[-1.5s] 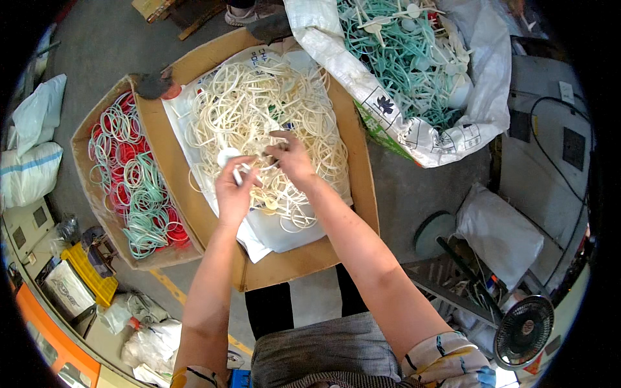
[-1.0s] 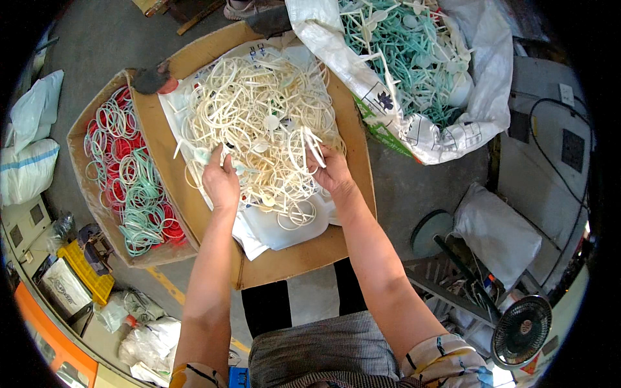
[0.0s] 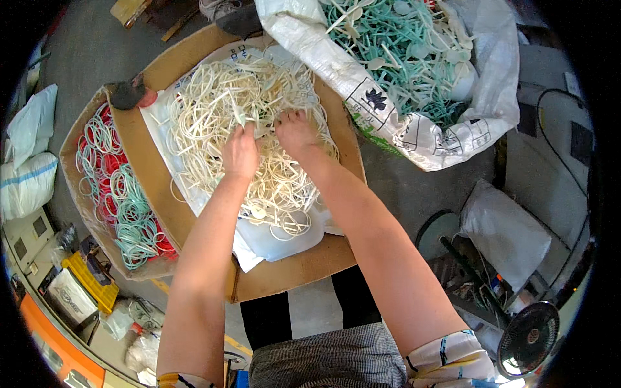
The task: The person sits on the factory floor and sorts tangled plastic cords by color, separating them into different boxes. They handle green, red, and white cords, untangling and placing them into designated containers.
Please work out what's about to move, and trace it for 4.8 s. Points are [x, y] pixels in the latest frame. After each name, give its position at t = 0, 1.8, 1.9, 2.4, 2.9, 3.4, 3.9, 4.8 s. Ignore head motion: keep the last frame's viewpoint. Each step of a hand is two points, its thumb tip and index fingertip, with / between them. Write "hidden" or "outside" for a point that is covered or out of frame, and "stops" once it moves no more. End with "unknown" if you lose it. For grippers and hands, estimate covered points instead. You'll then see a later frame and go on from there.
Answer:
bunch of white plastic sprues with discs: hidden [300, 152] [302, 160] [287, 153] [319, 175] [339, 193] [303, 172] [307, 199]
white plastic sprue with disc: hidden [210, 184] [214, 183] [204, 190] [211, 204] [259, 212] [249, 224] [281, 215]
left hand: [253, 139]/[252, 124] [226, 199]/[218, 196] [227, 199]/[219, 197] [237, 207]/[235, 202] [232, 214]/[226, 207] [273, 212]/[267, 203] [261, 230]/[259, 225] [276, 188]/[279, 204]
right hand: [283, 130]/[279, 118] [286, 159]/[285, 163] [289, 172]/[294, 174] [261, 165]/[263, 151] [309, 165]/[298, 155] [329, 187]/[323, 184] [287, 171]/[290, 168] [308, 174]/[287, 166]

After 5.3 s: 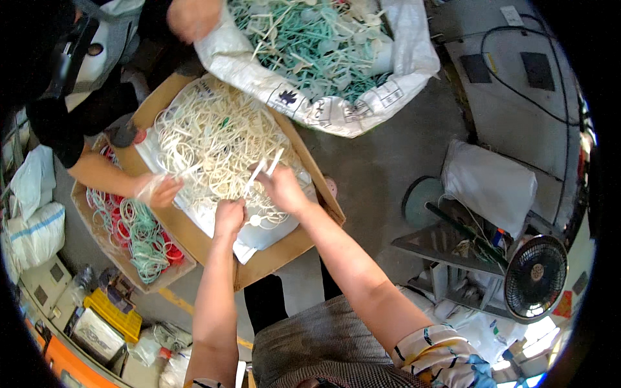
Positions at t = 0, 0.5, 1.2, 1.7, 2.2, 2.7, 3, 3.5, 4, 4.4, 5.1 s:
bunch of white plastic sprues with discs: [265, 170] [321, 112] hidden hidden hidden hidden hidden hidden hidden hidden hidden
plastic sprue with cream disc: [255, 220] [255, 220] [255, 220] [255, 220] [255, 220] [255, 220] [255, 220] [255, 220] [251, 228] [233, 225] [238, 207]
plastic sprue with pale blue disc: hidden hidden hidden hidden [244, 165] [229, 181] [252, 181] [328, 85] hidden hidden hidden
white plastic sprue with disc: hidden hidden hidden hidden [244, 206] [222, 221] [230, 216] hidden hidden hidden hidden
left hand: [245, 199]/[248, 211] [231, 199]/[232, 216] [341, 151]/[337, 137] [254, 235]/[245, 230] [237, 198]/[241, 202] [206, 222]/[217, 215] [219, 211]/[226, 207] [253, 226]/[249, 220] [239, 230]/[241, 228] [224, 231]/[223, 227] [228, 198]/[231, 213]
right hand: [259, 180]/[254, 172] [317, 95]/[306, 94] [339, 145]/[334, 135] [263, 164]/[261, 153] [252, 168]/[253, 156] [240, 173]/[238, 169] [256, 194]/[258, 194] [337, 95]/[332, 101] [284, 130]/[279, 124] [260, 178]/[259, 166] [251, 204]/[249, 195]

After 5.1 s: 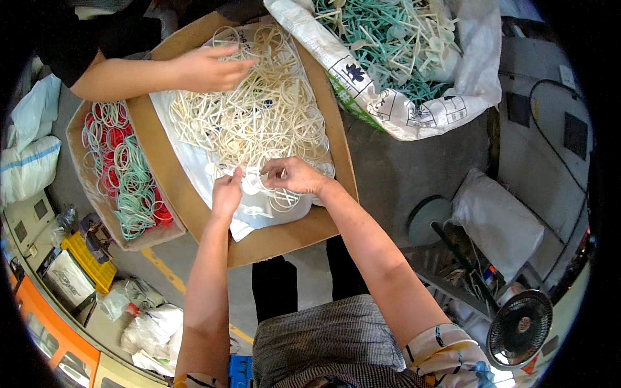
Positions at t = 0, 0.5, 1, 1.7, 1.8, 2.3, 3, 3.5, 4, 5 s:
bundle of white plastic rings: hidden hidden [260, 188] [242, 223] [250, 213] [244, 215] [235, 220] [250, 203] [281, 222] [255, 234]
plastic sprue with cream disc: [249, 180] [379, 52] hidden hidden hidden hidden hidden hidden hidden hidden
bunch of short white plastic sticks: hidden hidden hidden hidden hidden [205, 206] [208, 212] [203, 218] [205, 227] [224, 227]
left hand: [240, 168]/[239, 186] [355, 23]/[365, 48] [230, 202]/[232, 200] [232, 222]/[232, 220] [211, 212]/[210, 205] [212, 205]/[207, 204] [217, 210]/[223, 203] [199, 210]/[215, 206] [200, 217]/[213, 225] [233, 226]/[237, 226]
right hand: [266, 181]/[265, 170] [284, 169]/[283, 168] [282, 180]/[270, 176] [248, 211]/[242, 205] [259, 201]/[252, 195] [283, 183]/[280, 178] [234, 214]/[226, 202] [261, 199]/[253, 197] [248, 204]/[233, 208] [235, 223]/[223, 210]

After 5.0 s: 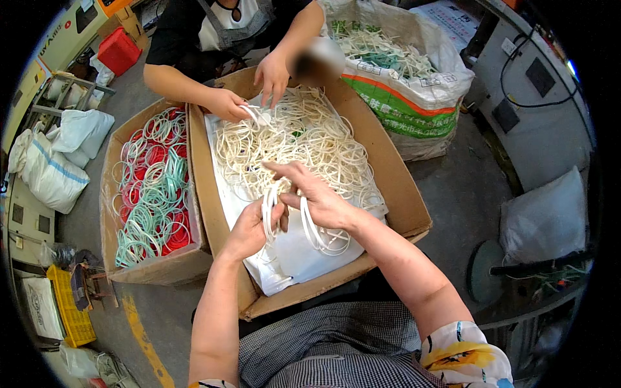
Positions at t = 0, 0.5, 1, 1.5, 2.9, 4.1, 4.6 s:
bundle of white plastic rings: [309, 221] [296, 227] [322, 199] hidden [305, 189] [372, 197] [355, 165]
bunch of short white plastic sticks: [267, 209] [261, 226] [254, 221] [236, 196] [237, 204] [272, 214] [244, 198]
left hand: [280, 202]/[283, 214] [279, 216]/[285, 218] [241, 199]/[240, 194] [240, 187]/[251, 191] [225, 183]/[235, 180] [280, 210]/[277, 210] [257, 189]/[258, 188]
right hand: [285, 195]/[273, 174] [291, 210]/[279, 192] [307, 176]/[309, 173] [331, 225]/[324, 221] [301, 171]/[293, 168] [360, 192]/[345, 186] [352, 153]/[353, 143]

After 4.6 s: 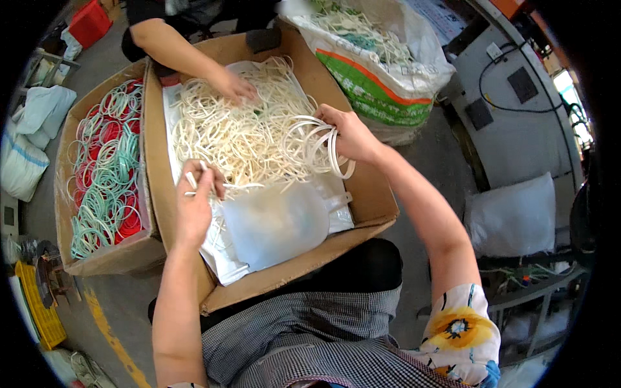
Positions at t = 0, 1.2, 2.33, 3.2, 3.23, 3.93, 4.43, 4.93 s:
bundle of white plastic rings: [320, 147] [257, 190] [260, 195] [262, 194] [262, 194] [376, 30] hidden hidden
bunch of short white plastic sticks: [196, 180] [200, 181] [228, 178] hidden hidden [67, 188] hidden hidden
left hand: [211, 170]/[212, 168] [208, 168]/[216, 168] [244, 176]/[235, 173] [247, 177]/[253, 184] [246, 176]/[253, 183] [73, 172]/[71, 177] [92, 184]/[75, 168] [91, 191]/[71, 170]
right hand: [318, 135]/[319, 124] [259, 174]/[241, 163] [255, 185]/[244, 164] [258, 184]/[244, 151] [259, 182]/[246, 152] [374, 35]/[367, 41] [313, 172]/[302, 165] [353, 70]/[345, 60]

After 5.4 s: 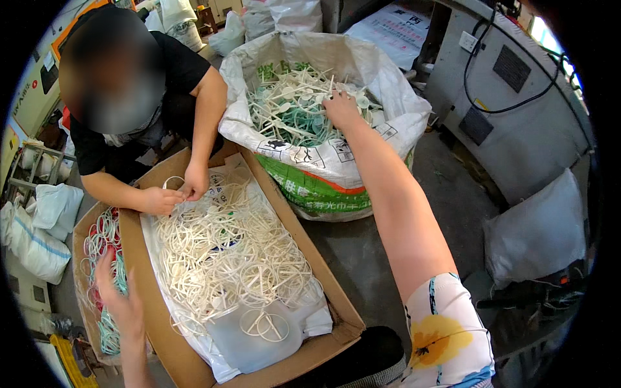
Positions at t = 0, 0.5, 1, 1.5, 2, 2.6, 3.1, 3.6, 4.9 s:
bundle of white plastic rings: hidden hidden hidden [368, 125] [321, 204] [221, 345] [81, 330] [98, 319] [98, 319]
left hand: [130, 276]/[111, 256] [305, 148]/[305, 136] [301, 131]/[310, 113] [292, 107]/[289, 104] [282, 137]/[286, 140] [214, 341]/[217, 334] [92, 334]/[89, 331] [120, 314]/[117, 310] [98, 297]/[102, 296]
right hand: [332, 112]/[325, 105] [341, 117]/[342, 106] [349, 140]/[349, 130] [382, 117]/[386, 117] [330, 174]/[320, 159] [225, 343]/[208, 316] [127, 330]/[124, 321] [128, 316]/[124, 294] [104, 301]/[111, 305]

